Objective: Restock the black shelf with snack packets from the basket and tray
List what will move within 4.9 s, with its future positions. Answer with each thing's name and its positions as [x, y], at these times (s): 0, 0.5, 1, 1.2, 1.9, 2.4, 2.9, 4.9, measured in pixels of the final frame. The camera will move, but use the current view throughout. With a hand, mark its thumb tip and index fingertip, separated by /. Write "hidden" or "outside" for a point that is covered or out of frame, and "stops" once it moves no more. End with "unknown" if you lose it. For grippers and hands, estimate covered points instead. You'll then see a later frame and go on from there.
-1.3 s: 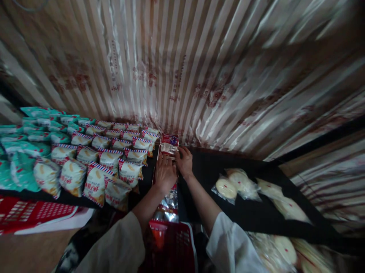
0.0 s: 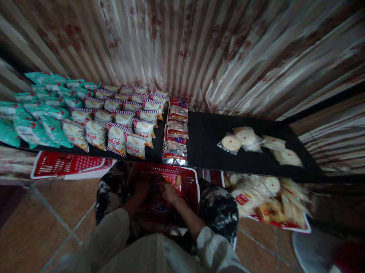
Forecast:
red and silver snack packet: hidden [160, 186] [161, 193] [167, 194] [195, 146] [190, 117] [183, 109] [179, 112]
left hand: [147, 184]/[149, 184] [156, 185]/[160, 184] [155, 188]/[161, 186] [159, 186]/[166, 181] [183, 153]/[181, 141] [181, 123]/[183, 116] [179, 119]/[180, 114] unknown
right hand: [162, 188]/[156, 185] [162, 187]/[157, 179] [160, 194]/[155, 191] [163, 193]/[161, 196] [202, 151]/[198, 147] [192, 120]/[193, 114] [185, 116]/[185, 114] unknown

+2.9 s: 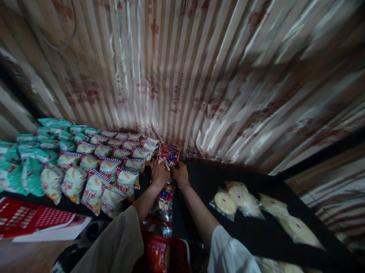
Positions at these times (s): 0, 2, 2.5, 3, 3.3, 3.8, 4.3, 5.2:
red and silver snack packet: hidden hidden hidden outside outside [160, 257] [177, 209] [166, 172]

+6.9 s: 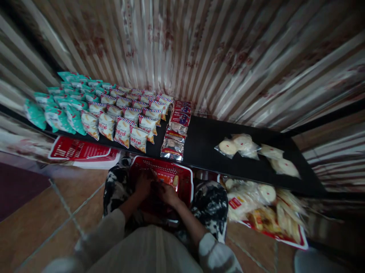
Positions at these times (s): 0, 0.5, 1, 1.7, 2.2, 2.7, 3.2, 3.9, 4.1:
red and silver snack packet: hidden hidden [163, 185] [187, 173] [187, 157] [182, 132] stops

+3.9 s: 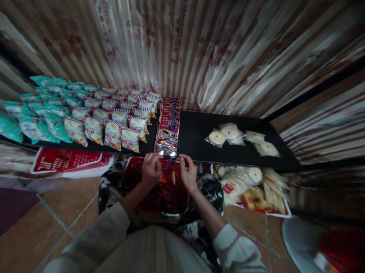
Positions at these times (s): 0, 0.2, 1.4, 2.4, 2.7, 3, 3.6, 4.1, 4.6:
red and silver snack packet: hidden hidden [173, 179] [197, 144] [192, 123] [177, 109] [170, 106] stops
left hand: [157, 159]/[163, 158] [160, 183]/[163, 184] [166, 187]/[166, 187] [184, 158]/[183, 146] [180, 136]/[184, 129] [171, 116]/[174, 111] [168, 112]/[171, 109] [170, 112]/[170, 110] [173, 113]/[174, 110]
right hand: [181, 158]/[178, 155] [169, 183]/[167, 180] [181, 175]/[179, 167] [200, 150]/[199, 149] [195, 126]/[194, 127] [183, 107]/[182, 109] [178, 106]/[179, 104] [177, 107]/[176, 105] [182, 109]/[181, 107]

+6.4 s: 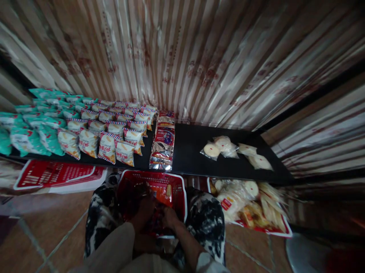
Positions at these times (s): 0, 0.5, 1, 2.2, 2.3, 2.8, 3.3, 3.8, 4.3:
red and silver snack packet: hidden hidden [168, 196] [173, 137] [170, 133] [167, 126] [165, 125] stops
left hand: [152, 204]/[156, 198] [151, 198]/[153, 195] [151, 194]/[152, 202] [162, 150]/[165, 143] [162, 145]/[164, 139] [162, 136]/[161, 132] [162, 134]/[162, 130] [164, 137]/[166, 130] [167, 140]/[167, 134]
right hand: [161, 216]/[156, 213] [166, 194]/[168, 188] [186, 194]/[185, 185] [179, 137]/[179, 135] [178, 132]/[177, 130] [175, 128]/[174, 125] [175, 127]/[174, 124] [171, 124]/[168, 120] [160, 123]/[159, 119]

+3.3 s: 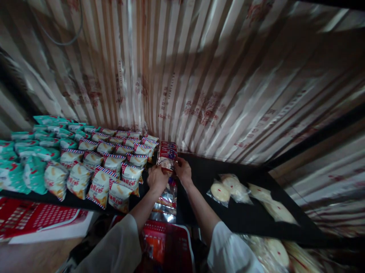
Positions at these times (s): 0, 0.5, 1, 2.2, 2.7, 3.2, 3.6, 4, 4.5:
red and silver snack packet: hidden hidden hidden hidden hidden outside outside outside [186, 233]
left hand: [163, 172]/[162, 166] [166, 176]/[167, 167] [168, 179]/[168, 171] outside outside outside outside outside/[157, 242] [168, 253]/[166, 224]
right hand: [177, 163]/[176, 158] [172, 159]/[170, 154] [161, 157]/[160, 152] outside outside outside outside outside [194, 253]/[187, 233]

